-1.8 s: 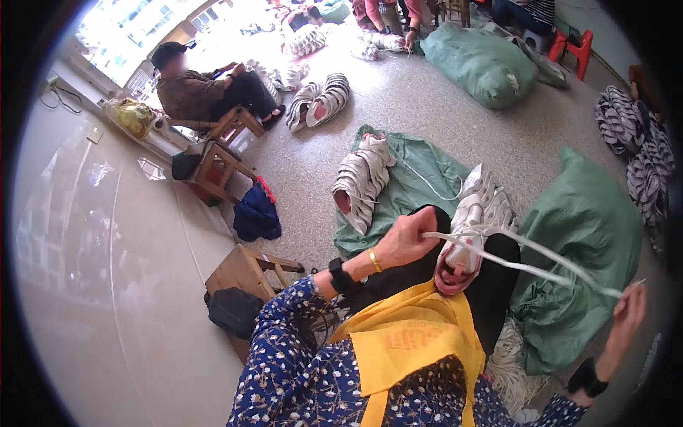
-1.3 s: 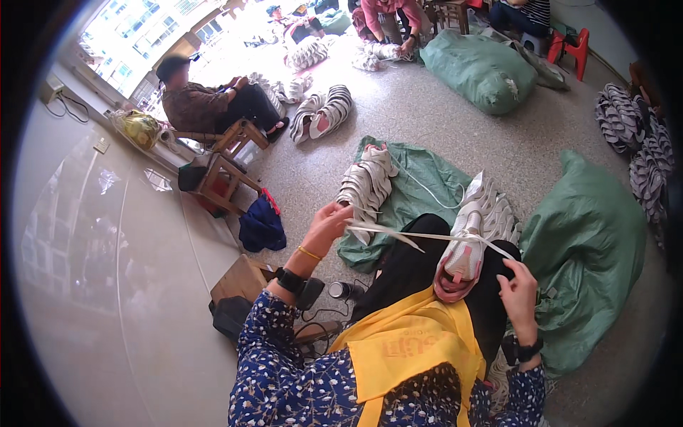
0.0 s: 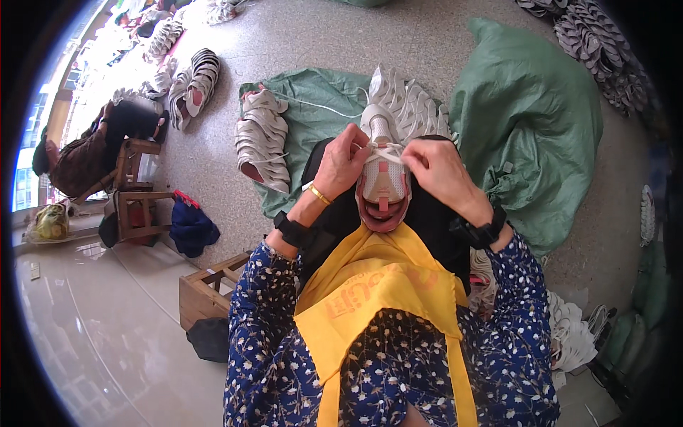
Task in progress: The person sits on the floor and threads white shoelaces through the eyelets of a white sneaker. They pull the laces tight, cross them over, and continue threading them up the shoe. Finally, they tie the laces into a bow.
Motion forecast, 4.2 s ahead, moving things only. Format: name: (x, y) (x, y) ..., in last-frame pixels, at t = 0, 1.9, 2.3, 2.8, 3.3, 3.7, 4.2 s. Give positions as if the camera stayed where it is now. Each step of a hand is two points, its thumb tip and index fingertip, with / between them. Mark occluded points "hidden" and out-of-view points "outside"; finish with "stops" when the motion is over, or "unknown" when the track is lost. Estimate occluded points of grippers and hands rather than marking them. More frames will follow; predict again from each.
left hand: (367, 150)/(363, 143) (381, 147)/(377, 144) (381, 144)/(375, 145) (378, 146)/(371, 140) (377, 156)/(363, 147) (378, 156)/(366, 150) (358, 169)/(347, 160)
right hand: (408, 157)/(408, 153) (396, 134)/(394, 136) (396, 131)/(396, 133) (402, 127)/(403, 128) (430, 161)/(436, 164) (399, 158)/(410, 152) (401, 161)/(408, 158)

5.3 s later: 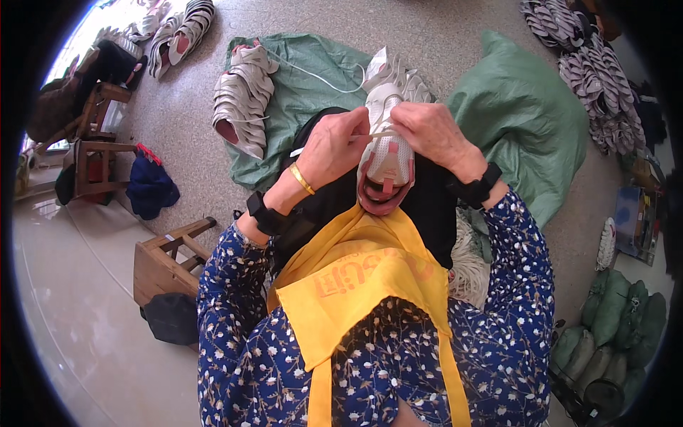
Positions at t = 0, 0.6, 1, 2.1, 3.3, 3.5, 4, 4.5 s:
left hand: (369, 136)/(362, 131) (381, 140)/(379, 136) (385, 135)/(386, 127) (275, 149)/(271, 146) (138, 140)/(137, 139) (216, 166)/(216, 166) (355, 151)/(347, 147) (352, 134)/(345, 136)
right hand: (396, 121)/(402, 118) (413, 136)/(415, 130) (403, 131)/(408, 124) (496, 183)/(496, 179) (546, 203)/(544, 199) (502, 201)/(496, 195) (422, 148)/(422, 145) (416, 137)/(416, 132)

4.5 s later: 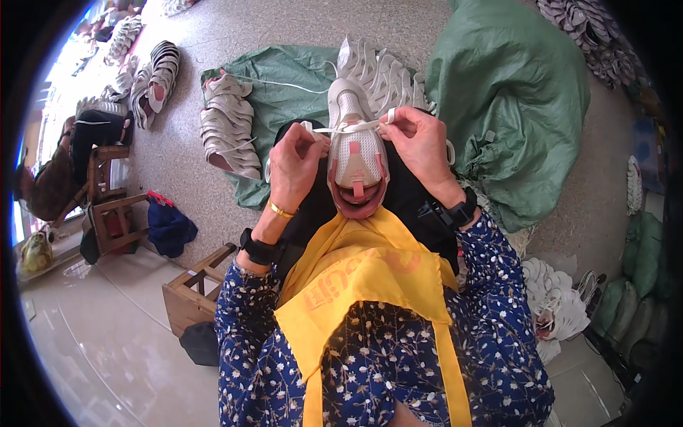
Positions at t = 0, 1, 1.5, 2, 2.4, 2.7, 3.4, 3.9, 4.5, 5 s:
white shoelace: (353, 127) (365, 128) (373, 124) (370, 124) (367, 121) (368, 120) (370, 123) (370, 122) (357, 126) (357, 126)
left hand: (320, 141)/(314, 144) (327, 136)/(319, 138) (332, 134)/(322, 138) (336, 133)/(320, 135) (336, 136)/(325, 131) (345, 138)/(331, 134) (344, 140)/(333, 134) (345, 149)/(338, 132) (340, 145)/(334, 133) (340, 143)/(337, 135)
right hand: (385, 124)/(383, 120) (384, 129)/(384, 127) (389, 128)/(386, 125) (387, 125)/(394, 126) (377, 134)/(381, 123) (386, 131)/(387, 125) (390, 137)/(385, 127) (385, 134)/(382, 130) (348, 138)/(352, 135) (346, 139)/(352, 136)

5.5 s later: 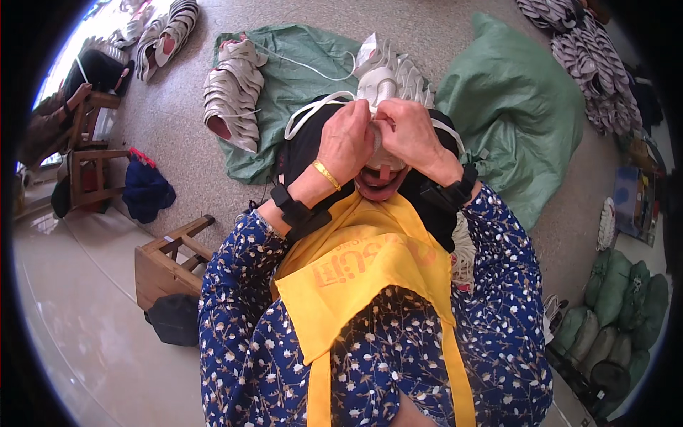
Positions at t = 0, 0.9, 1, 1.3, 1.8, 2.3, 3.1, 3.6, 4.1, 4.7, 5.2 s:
white shoelace: (374, 113) (405, 116) (407, 116) (414, 116) (381, 123) (383, 122) (383, 123) stops
white and pink sneaker: (381, 147) (372, 136) (373, 136) (383, 140) stops
left hand: (368, 124)/(366, 117) (368, 125)/(360, 119) (371, 125)/(364, 119) (387, 125)/(380, 125) (198, 123)/(201, 133) (352, 123)/(353, 115) (365, 120)/(364, 118) (368, 128)/(366, 119) (373, 136)/(362, 131) (370, 135)/(360, 129) (344, 137)/(330, 131)
right hand: (381, 119)/(383, 118) (424, 65)/(418, 73) (423, 67)/(417, 72) (446, 71)/(438, 82) (543, 188)/(542, 195) (424, 141)/(425, 131) (408, 134)/(410, 137) (437, 154)/(440, 160) (406, 121)/(410, 118) (396, 138)/(400, 120) (400, 138)/(407, 125)

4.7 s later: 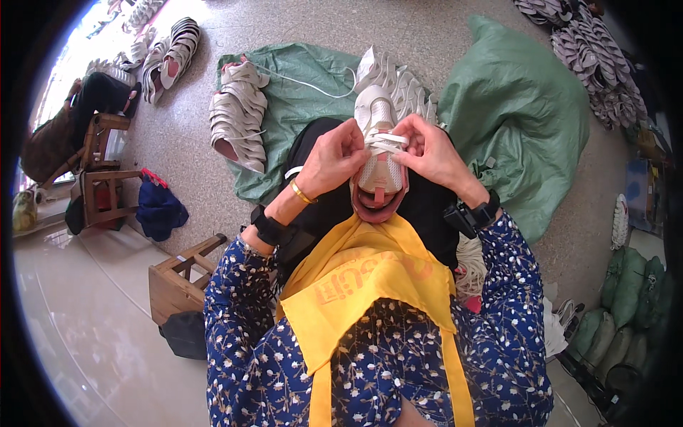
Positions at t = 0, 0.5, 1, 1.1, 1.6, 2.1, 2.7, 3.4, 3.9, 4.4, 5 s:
left hand: (369, 153)/(358, 148) (342, 158)/(328, 152) (347, 151)/(335, 148) (347, 155)/(337, 149) (339, 151)/(332, 148) (278, 157)/(272, 155) (180, 176)/(175, 179) (190, 136)/(187, 135) (315, 175)/(310, 177) (348, 149)/(344, 149) (350, 145)/(346, 146)
right hand: (395, 155)/(398, 136) (399, 155)/(406, 141) (412, 133)/(412, 121) (411, 141)/(412, 127) (420, 150)/(420, 145) (487, 173)/(485, 169) (525, 196)/(523, 192) (510, 198)/(509, 202) (433, 179)/(428, 176) (410, 145)/(406, 134) (402, 150)/(402, 147)

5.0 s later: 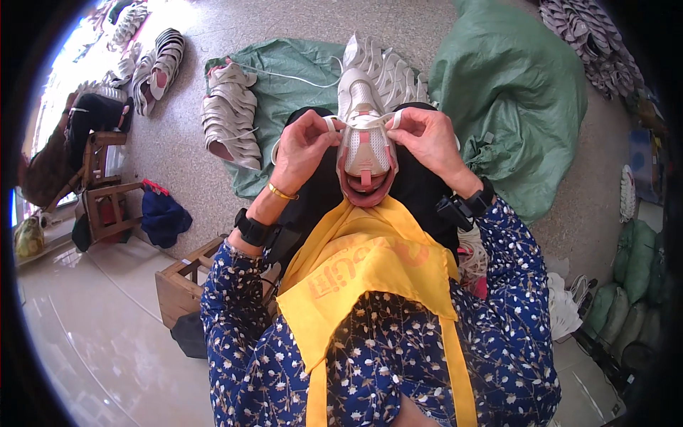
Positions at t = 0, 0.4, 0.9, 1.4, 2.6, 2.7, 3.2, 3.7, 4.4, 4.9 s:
left hand: (334, 131)/(330, 132) (337, 126)/(334, 127) (336, 132)/(331, 132) (346, 131)/(342, 130) (352, 140)/(338, 128) (350, 139)/(338, 128) (349, 137)/(340, 126) stops
right hand: (389, 131)/(389, 127) (393, 130)/(392, 126) (395, 130)/(394, 125) (395, 130)/(394, 124) (397, 131)/(401, 127) (399, 131)/(400, 129) (392, 130)/(393, 127) (397, 125)/(395, 120) (361, 174)/(364, 172) (359, 132)/(362, 131)

